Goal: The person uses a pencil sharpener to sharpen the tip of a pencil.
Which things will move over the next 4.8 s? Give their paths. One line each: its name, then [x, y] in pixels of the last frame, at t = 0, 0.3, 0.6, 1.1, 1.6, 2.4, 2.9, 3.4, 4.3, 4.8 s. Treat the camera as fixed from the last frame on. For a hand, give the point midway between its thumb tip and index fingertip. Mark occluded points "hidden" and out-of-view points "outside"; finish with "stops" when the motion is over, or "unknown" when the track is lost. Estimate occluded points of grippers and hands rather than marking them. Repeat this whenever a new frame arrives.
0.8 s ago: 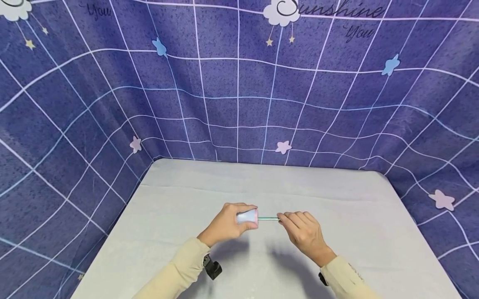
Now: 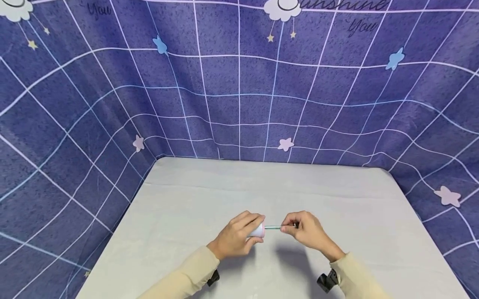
blue and pink pencil sharpener: [256, 230] [258, 234] [255, 225] [250, 215] [249, 217] [255, 229] [250, 219] [253, 219] [253, 214] [251, 215]
green pencil: [283, 228] [282, 233] [282, 224] [280, 215] [279, 220] [281, 231] [280, 220] [280, 222] [282, 214] [280, 216]
left hand: [261, 228] [260, 230] [257, 222] [254, 213] [255, 218] [257, 228] [255, 218] [258, 219] [257, 213] [256, 215]
right hand: [276, 231] [276, 235] [273, 225] [276, 213] [277, 219] [274, 231] [273, 220] [275, 221] [276, 212] [277, 214]

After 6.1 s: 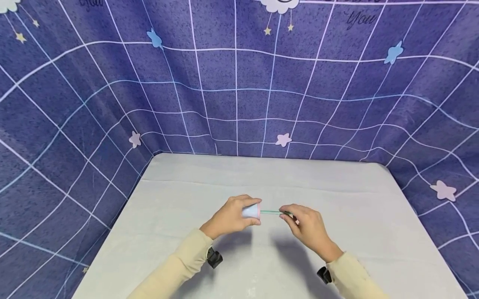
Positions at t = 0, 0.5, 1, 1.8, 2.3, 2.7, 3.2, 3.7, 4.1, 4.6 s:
blue and pink pencil sharpener: [251, 211] [249, 210] [252, 214] [248, 211] [248, 210] [249, 212] [253, 226] [246, 210] [247, 214] [258, 233]
green pencil: [280, 213] [280, 213] [281, 215] [277, 210] [278, 213] [276, 214] [274, 226] [277, 212] [276, 216] [281, 231]
left hand: [257, 212] [254, 210] [258, 214] [252, 210] [254, 210] [254, 213] [254, 222] [252, 209] [254, 214] [260, 231]
right hand: [275, 212] [276, 211] [273, 215] [271, 212] [272, 212] [266, 212] [265, 226] [270, 210] [268, 215] [272, 235]

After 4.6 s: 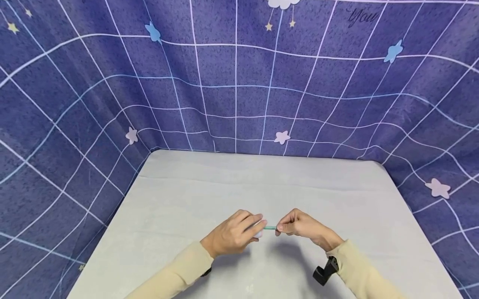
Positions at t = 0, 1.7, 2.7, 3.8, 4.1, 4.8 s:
blue and pink pencil sharpener: [257, 230] [258, 226] [246, 203] [252, 225] [249, 214] [247, 210]
green pencil: [280, 228] [281, 227] [277, 206] [278, 226] [279, 213] [278, 212]
left hand: [260, 229] [259, 225] [252, 204] [255, 226] [254, 214] [255, 211]
right hand: [271, 232] [273, 228] [272, 205] [271, 228] [274, 215] [273, 210]

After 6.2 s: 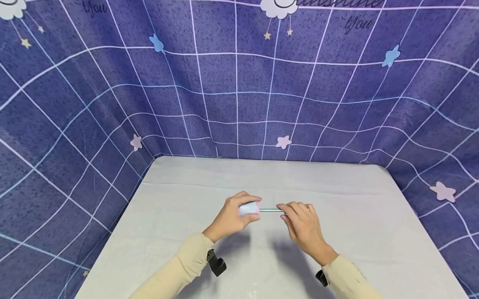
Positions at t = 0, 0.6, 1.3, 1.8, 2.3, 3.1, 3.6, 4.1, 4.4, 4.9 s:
blue and pink pencil sharpener: [249, 209] [250, 217] [251, 218] [247, 210] [256, 226] [250, 210] [259, 230] [248, 210] [250, 213] [257, 224]
green pencil: [280, 211] [279, 221] [280, 216] [278, 214] [283, 226] [281, 215] [287, 232] [280, 212] [280, 216] [282, 225]
left hand: [256, 209] [257, 220] [256, 216] [255, 210] [261, 223] [257, 210] [265, 229] [256, 211] [256, 215] [262, 223]
right hand: [274, 211] [270, 221] [271, 219] [273, 212] [274, 226] [277, 213] [280, 232] [276, 212] [274, 215] [275, 228]

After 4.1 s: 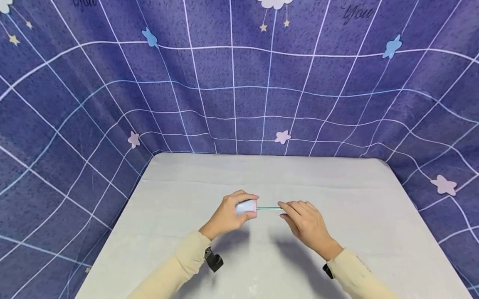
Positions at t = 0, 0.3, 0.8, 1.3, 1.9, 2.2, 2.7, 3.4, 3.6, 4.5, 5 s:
blue and pink pencil sharpener: [246, 208] [248, 211] [256, 221] [251, 199] [250, 212] [253, 221] [245, 207] [255, 216] [256, 217] [240, 201] [238, 196]
green pencil: [278, 208] [278, 214] [280, 221] [280, 201] [278, 211] [279, 221] [274, 210] [281, 217] [281, 218] [292, 205] [298, 200]
left hand: [254, 208] [254, 212] [260, 220] [257, 200] [257, 213] [257, 220] [252, 207] [258, 218] [256, 217] [243, 202] [238, 195]
right hand: [274, 209] [271, 212] [273, 224] [274, 200] [270, 214] [271, 223] [269, 208] [274, 220] [274, 220] [288, 210] [292, 204]

